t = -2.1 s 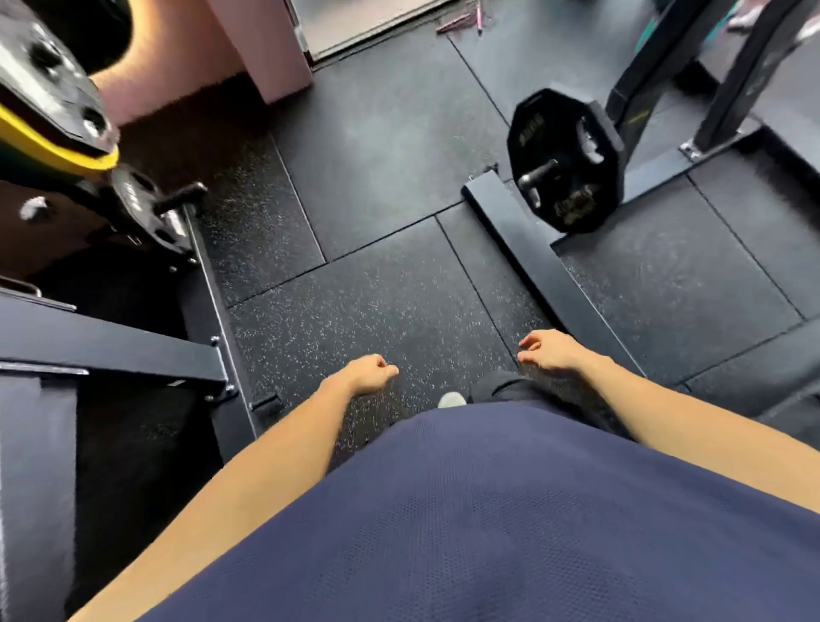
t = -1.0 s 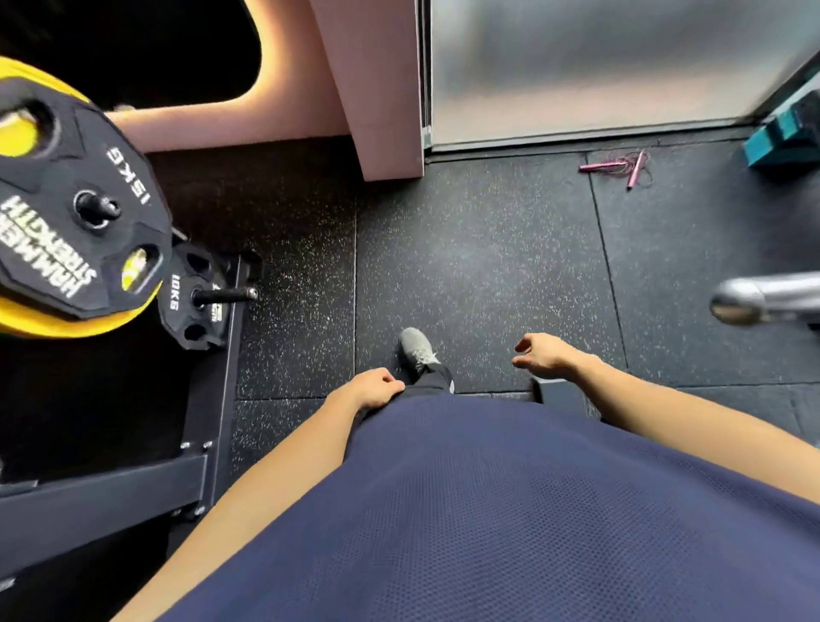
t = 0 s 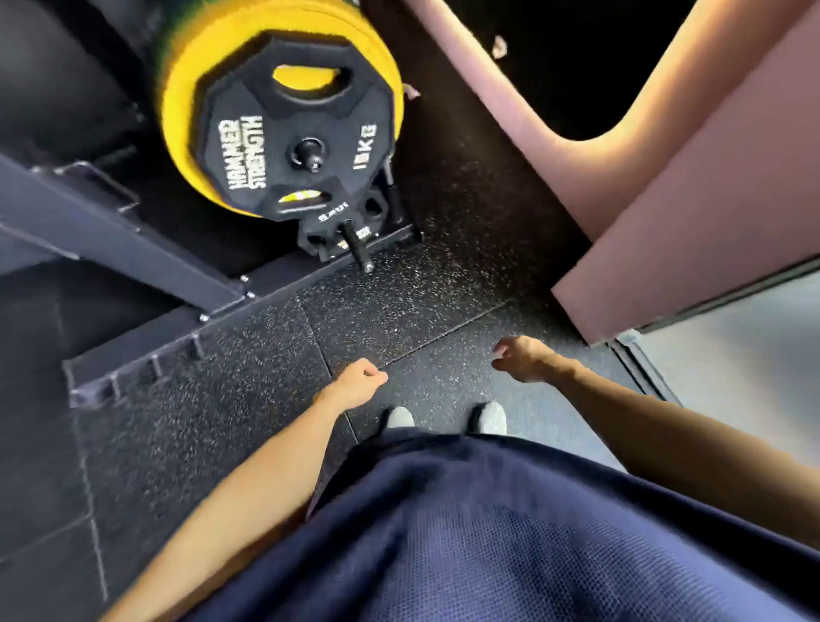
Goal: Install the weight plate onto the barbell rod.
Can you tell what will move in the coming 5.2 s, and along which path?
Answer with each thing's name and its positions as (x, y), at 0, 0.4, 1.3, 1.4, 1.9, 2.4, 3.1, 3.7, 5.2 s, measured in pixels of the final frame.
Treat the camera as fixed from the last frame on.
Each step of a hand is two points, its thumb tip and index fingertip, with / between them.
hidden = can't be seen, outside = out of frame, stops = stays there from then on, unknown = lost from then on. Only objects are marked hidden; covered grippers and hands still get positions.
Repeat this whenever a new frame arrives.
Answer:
left hand: (386, 373)/(377, 378) (347, 285)/(336, 286) unknown
right hand: (494, 362)/(496, 351) (445, 272)/(447, 254) unknown

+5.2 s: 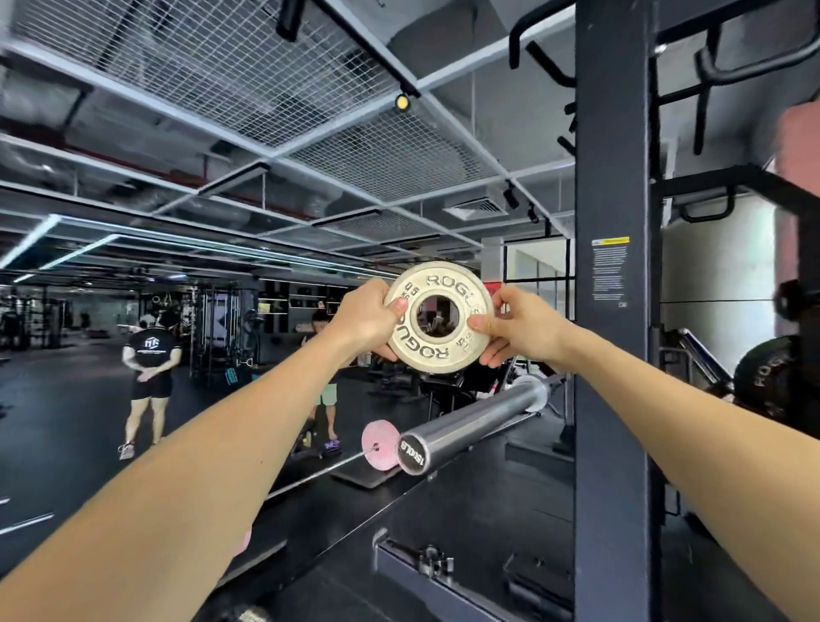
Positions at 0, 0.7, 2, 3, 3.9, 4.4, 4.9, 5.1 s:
small cream Rogue weight plate: (438, 317) (426, 312) (401, 447) (472, 420) (528, 393) stops
left hand: (403, 298)/(397, 307) (406, 297)/(402, 305) (391, 419)/(393, 420) (452, 407)/(453, 401) (509, 386)/(510, 382) (503, 391)/(499, 387) (382, 397)/(382, 387) (355, 399)/(357, 387)
right hand: (472, 321)/(486, 314) (457, 316)/(471, 313) (440, 458)/(464, 453) (501, 433)/(513, 434) (547, 402)/(554, 403) (539, 416)/(543, 422) (416, 417)/(440, 411) (389, 418)/(413, 409)

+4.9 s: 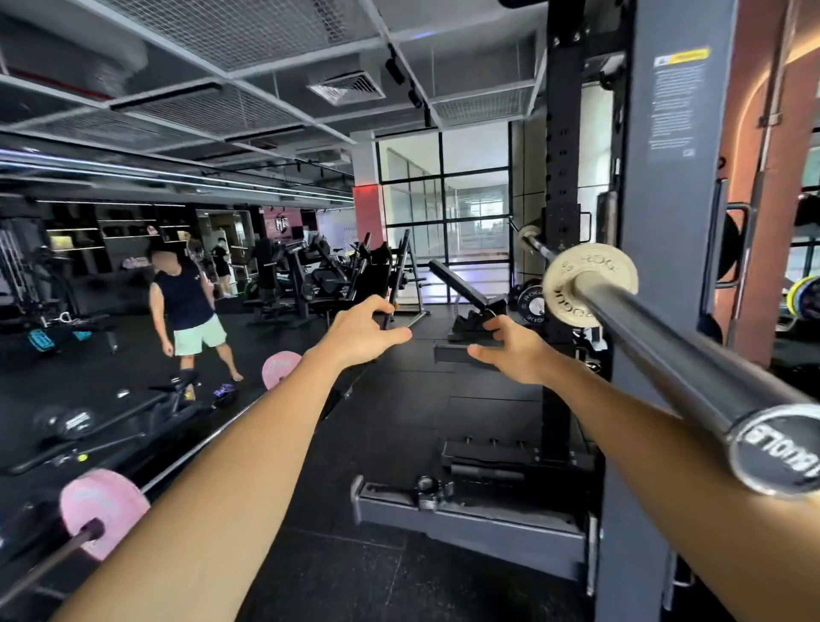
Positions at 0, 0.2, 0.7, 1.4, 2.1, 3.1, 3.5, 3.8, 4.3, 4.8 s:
black barbell collar clamp: (432, 491) (432, 491) (432, 491) (435, 495) (425, 462) (384, 398) (420, 390) (445, 409) (701, 458) outside
left hand: (406, 328)/(391, 313) (359, 340)/(348, 321) (376, 391)/(367, 379) (426, 504)/(424, 489) (411, 468)/(415, 463) (342, 373)/(365, 390) (374, 352)/(399, 408) (401, 359)/(423, 438) (709, 390)/(779, 594) outside
right hand: (465, 347)/(483, 330) (422, 357)/(443, 336) (420, 403)/(434, 387) (459, 502)/(458, 491) (440, 449)/(441, 463) (397, 372)/(407, 381) (445, 356)/(452, 382) (497, 372)/(492, 412) outside outside

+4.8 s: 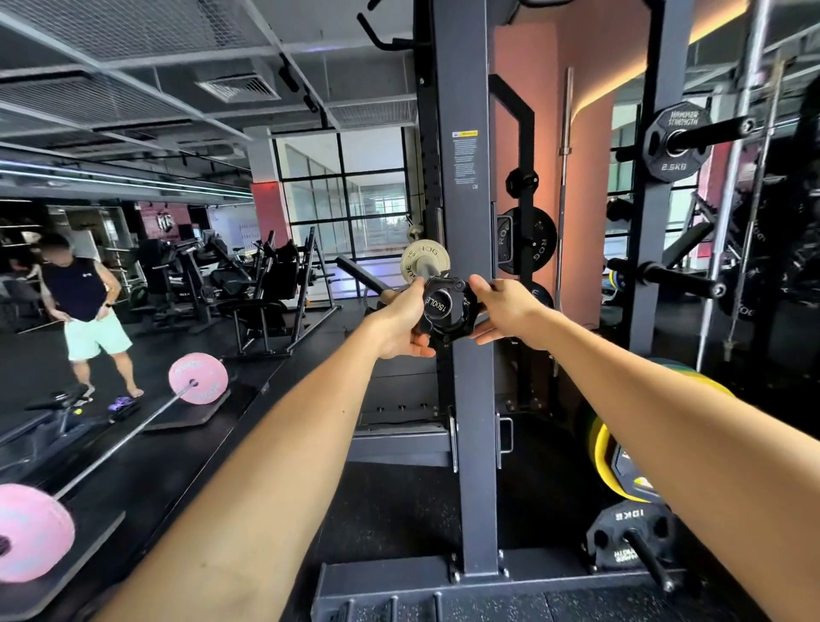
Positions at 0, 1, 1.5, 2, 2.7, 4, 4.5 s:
black barbell collar clamp: (446, 307) (436, 299) (429, 274) (427, 263) stops
left hand: (424, 279)/(444, 317) (413, 276)/(431, 304) (414, 262)/(422, 283) (409, 259)/(418, 271) (408, 255)/(413, 264) (420, 245)/(428, 258) (415, 245)/(421, 262)
right hand: (467, 277)/(469, 299) (451, 276)/(456, 290) (443, 262)/(445, 273) (437, 254)/(439, 264) (434, 246)/(443, 258) (445, 259)/(440, 264) (439, 260)/(440, 271)

